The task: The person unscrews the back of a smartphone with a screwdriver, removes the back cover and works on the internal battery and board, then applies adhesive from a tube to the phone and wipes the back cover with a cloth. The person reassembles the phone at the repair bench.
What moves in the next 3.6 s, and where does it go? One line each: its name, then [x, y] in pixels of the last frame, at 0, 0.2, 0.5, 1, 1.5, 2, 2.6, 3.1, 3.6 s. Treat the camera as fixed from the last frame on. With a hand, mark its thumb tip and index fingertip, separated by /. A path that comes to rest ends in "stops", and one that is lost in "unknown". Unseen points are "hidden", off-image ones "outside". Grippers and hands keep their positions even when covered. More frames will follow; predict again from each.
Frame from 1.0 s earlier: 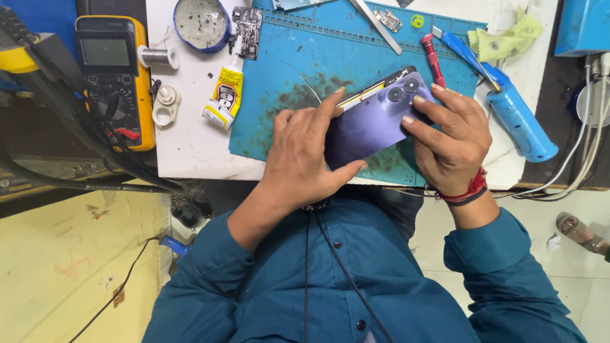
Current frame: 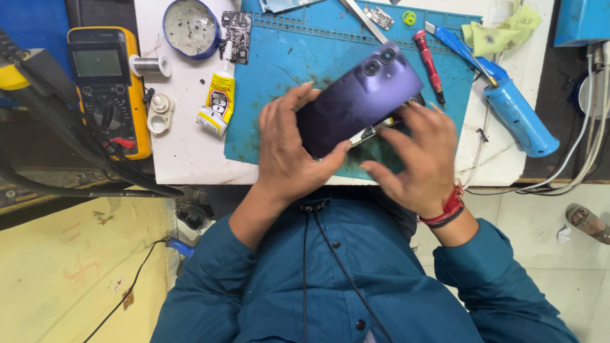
purple phone back cover: [358, 101] [373, 103] [372, 108] [370, 106] [354, 149] [329, 156] [334, 147] [310, 150] [320, 166]
yellow-green cloth: [501, 34] [501, 34] [501, 34] [501, 34] [501, 34] [500, 28] [317, 121] [376, 145] [387, 165]
left hand: [344, 146]/[308, 85] [355, 146]/[328, 90] [360, 146]/[336, 92] [357, 149]/[331, 106] [314, 178]/[322, 106] [278, 114]/[365, 122] [293, 131]/[331, 111] [282, 133]/[311, 116] [310, 154]/[329, 121]
right hand: [364, 164]/[385, 127] [389, 142]/[421, 112] [388, 137]/[429, 101] [396, 136]/[444, 101] [391, 141]/[389, 132] [522, 43]/[530, 33] [328, 140]/[319, 126] [394, 155]/[392, 147] [378, 165]/[388, 156]

